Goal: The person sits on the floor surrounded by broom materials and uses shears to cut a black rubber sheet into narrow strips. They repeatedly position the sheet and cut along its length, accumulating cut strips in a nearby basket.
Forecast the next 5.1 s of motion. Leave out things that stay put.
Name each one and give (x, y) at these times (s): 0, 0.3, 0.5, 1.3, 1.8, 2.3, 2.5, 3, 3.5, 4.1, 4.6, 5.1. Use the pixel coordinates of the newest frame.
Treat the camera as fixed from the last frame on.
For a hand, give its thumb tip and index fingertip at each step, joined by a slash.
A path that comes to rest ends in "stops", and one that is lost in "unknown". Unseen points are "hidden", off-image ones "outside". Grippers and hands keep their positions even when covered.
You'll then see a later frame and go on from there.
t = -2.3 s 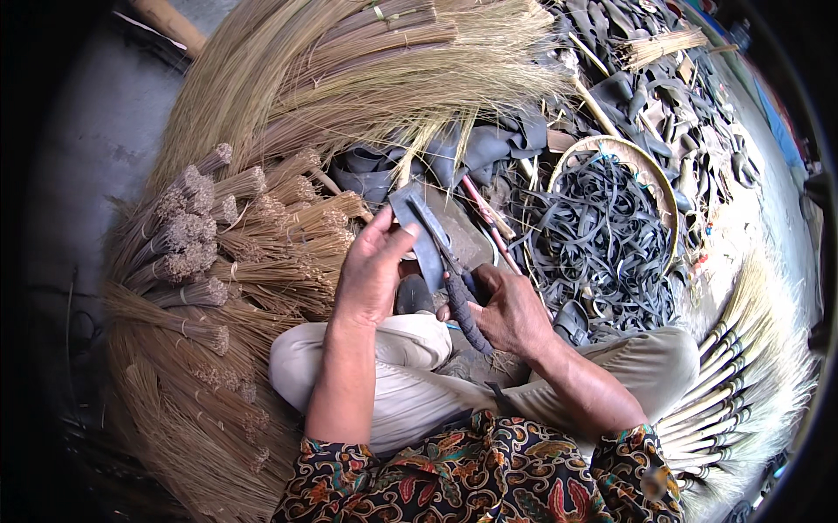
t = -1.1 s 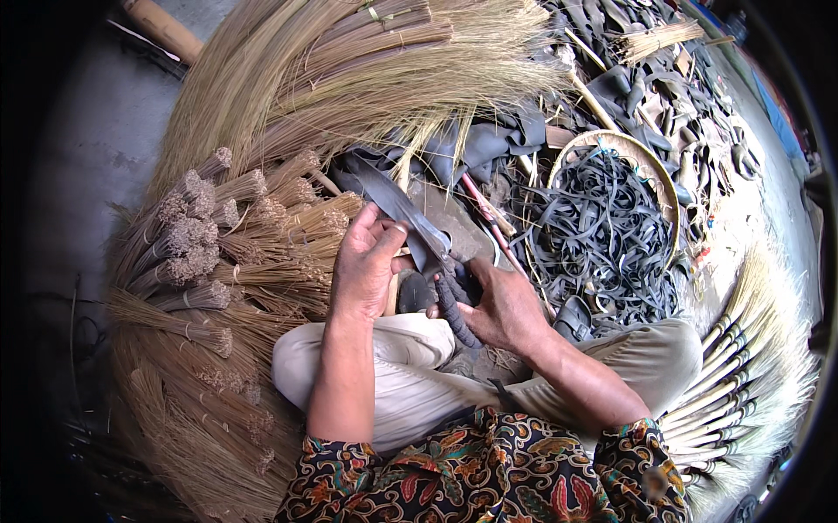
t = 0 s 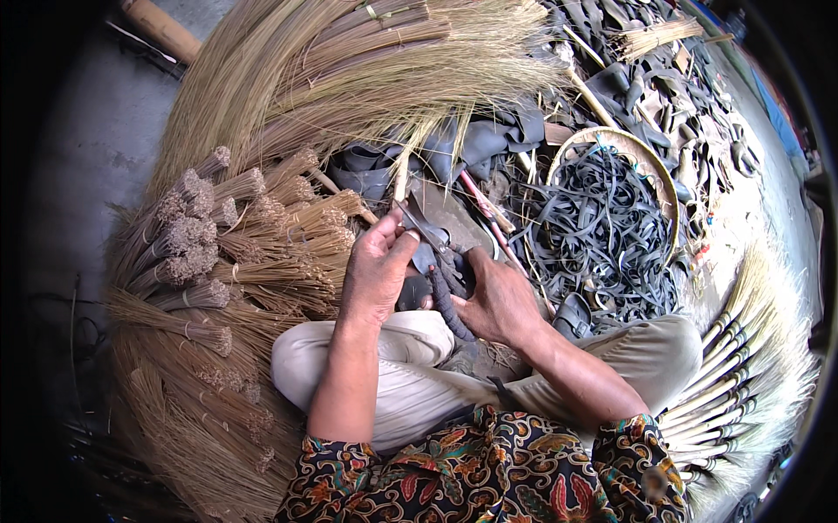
large shears with wrapped handles: (440, 260) (440, 260) (440, 261) (522, 195) (454, 273) (457, 272) (453, 266) (449, 261) (446, 259) stops
black rubber piece: (419, 242) (419, 255) (418, 260) (471, 246) (383, 197) (400, 202) (407, 206) (413, 211) (417, 217) stops
left hand: (416, 227)/(416, 201) (420, 241)/(425, 219) (415, 251)/(408, 223) (459, 273)/(463, 269) (397, 215)/(386, 191) (413, 226)/(399, 195) (420, 234)/(413, 200) (427, 235)/(426, 203) (422, 229)/(421, 201) (417, 229)/(420, 200) (416, 224)/(418, 199) (412, 225)/(420, 209)
right hand: (441, 294)/(474, 276) (433, 296)/(473, 281) (432, 296)/(470, 287) (481, 228)/(491, 221) (447, 314)/(469, 291) (445, 309)/(474, 297) (442, 305)/(477, 287) (443, 296)/(479, 286) (438, 294)/(479, 278) (442, 297)/(479, 273) stops

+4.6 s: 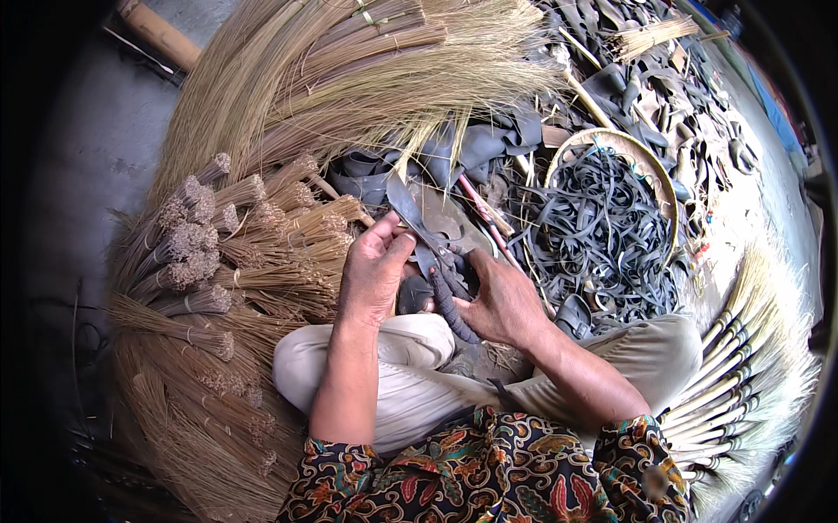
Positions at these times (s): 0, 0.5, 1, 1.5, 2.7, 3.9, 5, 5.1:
large shears with wrapped handles: (440, 261) (439, 262) (438, 261) (436, 262) (509, 208) (448, 270) stops
black rubber piece: (411, 220) (413, 222) (414, 230) (414, 249) (458, 260) (401, 210) (408, 214) (409, 219)
left hand: (414, 229)/(415, 204) (410, 229)/(418, 213) (406, 227)/(416, 211) (413, 229)/(414, 205) (457, 270)/(456, 259) (407, 227)/(403, 199) (421, 237)/(420, 205) (412, 229)/(411, 199)
right hand: (441, 300)/(476, 280) (441, 301)/(474, 275) (436, 298)/(472, 276) (437, 296)/(470, 281) (470, 238)/(486, 225) (439, 318)/(478, 285) (453, 304)/(479, 284) (454, 309)/(479, 290)

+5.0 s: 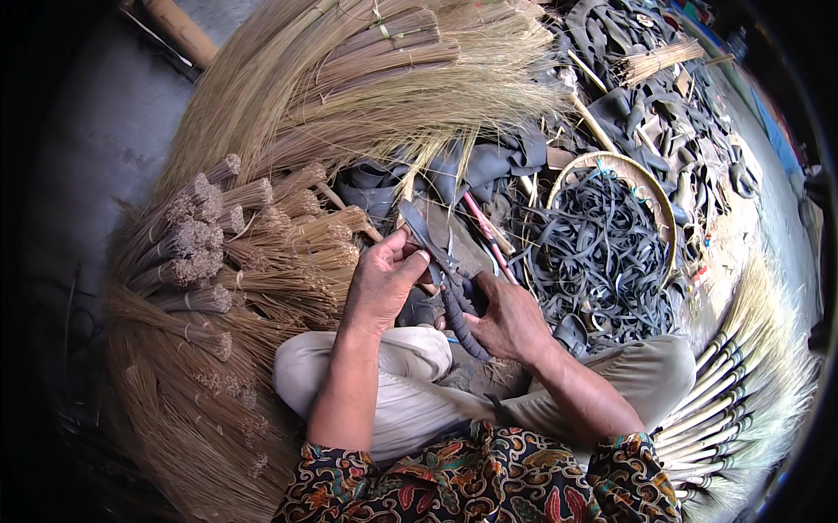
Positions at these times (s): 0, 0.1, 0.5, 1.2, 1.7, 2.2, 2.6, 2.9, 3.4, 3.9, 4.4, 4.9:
large shears with wrapped handles: (450, 278) (452, 281) (449, 279) (445, 284) (444, 283) (442, 282) (444, 280) (439, 279) (442, 277) (442, 279) (565, 208) (661, 222)
black rubber piece: (416, 228) (417, 232) (422, 235) (403, 223) (408, 231) (408, 230) (422, 235) (421, 242) (431, 251) (426, 257) (429, 249) (446, 267)
left hand: (428, 251)/(428, 220) (420, 243)/(420, 214) (426, 249)/(431, 223) (411, 236)/(411, 210) (412, 235)/(413, 211) (411, 238)/(412, 212) (420, 241)/(422, 217) (416, 237)/(417, 215) (427, 253)/(431, 226) (432, 266)/(447, 252) (422, 231)/(426, 230) (459, 301)/(448, 308)
right hand: (456, 317)/(481, 299) (456, 322)/(480, 305) (455, 317)/(479, 297) (451, 322)/(480, 300) (449, 321)/(477, 298) (449, 321)/(476, 297) (448, 317)/(477, 295) (445, 315)/(475, 292) (442, 311)/(477, 292) (443, 310)/(471, 298) (537, 244)/(545, 242) (646, 240)/(632, 245)

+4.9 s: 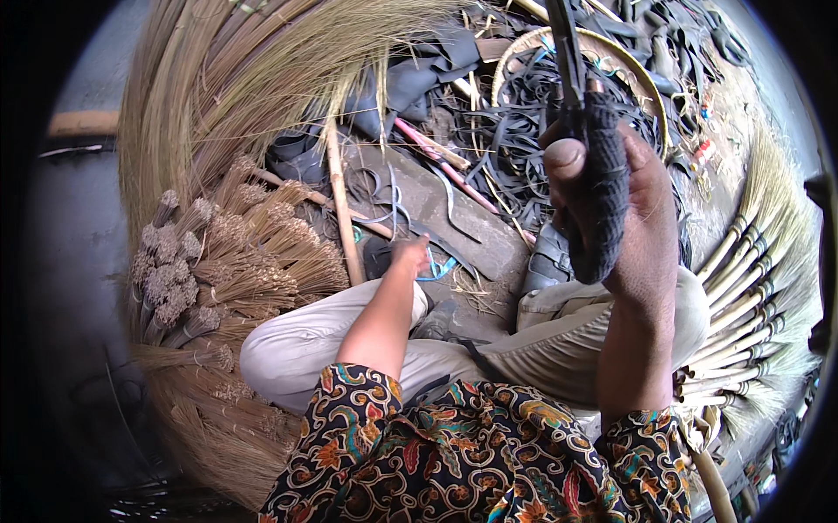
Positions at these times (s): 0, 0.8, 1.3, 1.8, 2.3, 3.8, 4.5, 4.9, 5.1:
large shears with wrapped handles: (580, 98) (524, 130) (452, 214) (415, 235) (408, 234) (408, 238) (404, 229) stops
black rubber strip: (443, 246) (431, 255) (349, 153) (301, 168) (309, 176) (337, 177) (334, 164) (320, 158) (330, 167)
left hand: (428, 233)/(422, 242) (420, 228)/(422, 229) (354, 172)/(355, 147) (308, 178)/(302, 143) (321, 187)/(316, 152) (354, 202)/(348, 155) (362, 202)/(359, 158) (351, 197)/(348, 158) (351, 195)/(350, 155)
right hand: (544, 140)/(544, 146) (503, 190)/(531, 185) (443, 268)/(486, 237) (414, 301)/(458, 248) (404, 292)/(453, 246) (396, 285)/(455, 255) (392, 282)/(451, 249) (386, 280)/(442, 244) (388, 280)/(444, 250)

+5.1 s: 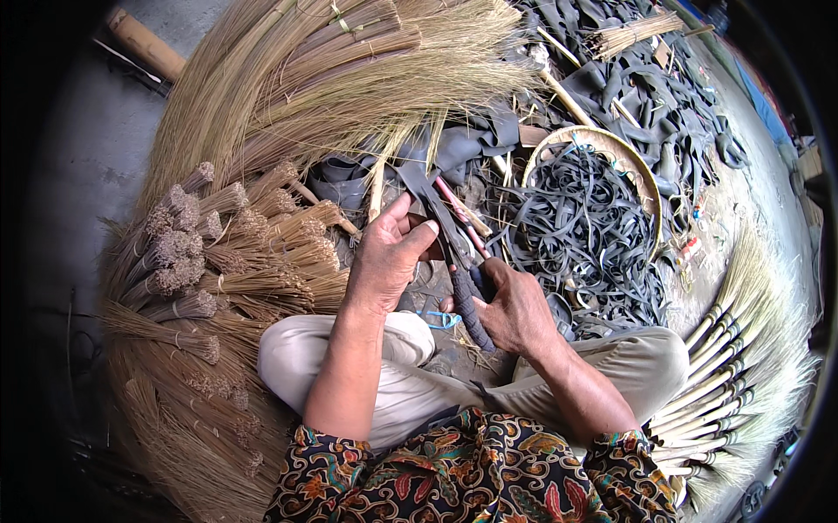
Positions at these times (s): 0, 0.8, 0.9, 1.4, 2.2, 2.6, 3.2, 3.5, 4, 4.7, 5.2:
large shears with wrapped handles: (460, 263) (458, 262) (457, 263) (456, 266) (442, 262) (422, 258) (493, 201) (579, 196) (596, 200) (555, 194) (523, 213)
black rubber strip: (423, 194) (425, 196) (424, 199) (416, 199) (409, 217) (342, 238) (349, 241) (413, 232) (458, 206) hidden hidden
black rubber strip: hidden hidden hidden hidden hidden hidden hidden hidden (428, 294) (402, 205) (472, 271)
left hand: (436, 222)/(436, 190) (429, 224)/(430, 192) (430, 224)/(430, 191) (422, 216)/(428, 191) (421, 225)/(426, 196) (403, 241)/(416, 230) (385, 222)/(389, 225) (407, 236)/(403, 238) (443, 308)/(440, 299) (404, 193)/(400, 195) (464, 288)/(465, 280)
right hand: (445, 302)/(487, 290) (441, 308)/(489, 279) (440, 308)/(489, 280) (440, 309)/(491, 286) (429, 300)/(475, 286) (409, 298)/(446, 288) (474, 233)/(482, 245) (569, 209)/(562, 239) (577, 214)/(574, 237) (527, 231)/(536, 238) (491, 232)/(484, 243)

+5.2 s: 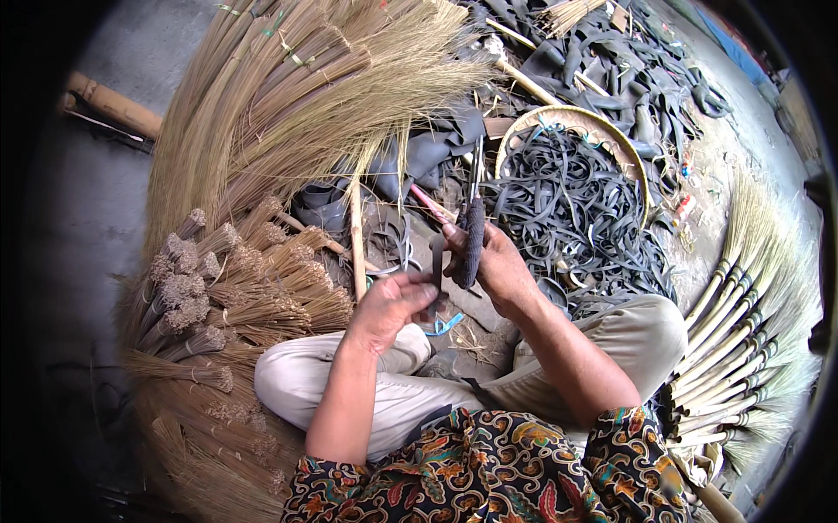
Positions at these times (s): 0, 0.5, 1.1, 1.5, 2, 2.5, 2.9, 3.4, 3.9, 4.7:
large shears with wrapped handles: (474, 203) (420, 266) (412, 275) (417, 275) (417, 274) (416, 275) (409, 274) stops
black rubber strip: (436, 268) (361, 231) (361, 224) (362, 222) (368, 232) (375, 235) (376, 236) (372, 233) (370, 235) (353, 227)
left hand: (432, 285)/(435, 278) (356, 231)/(357, 224) (364, 243)/(358, 214) (373, 240)/(364, 209) (375, 246)/(370, 215) (376, 248)/(371, 215) (382, 250)/(377, 217) (377, 249)/(376, 218) (371, 246)/(371, 219) (359, 238)/(362, 214)
right hand: (444, 227)/(444, 239) (415, 309)/(438, 288) (408, 321)/(439, 287) (405, 319)/(447, 292) (413, 314)/(449, 287) (413, 317)/(453, 290) (411, 312)/(448, 283) stops

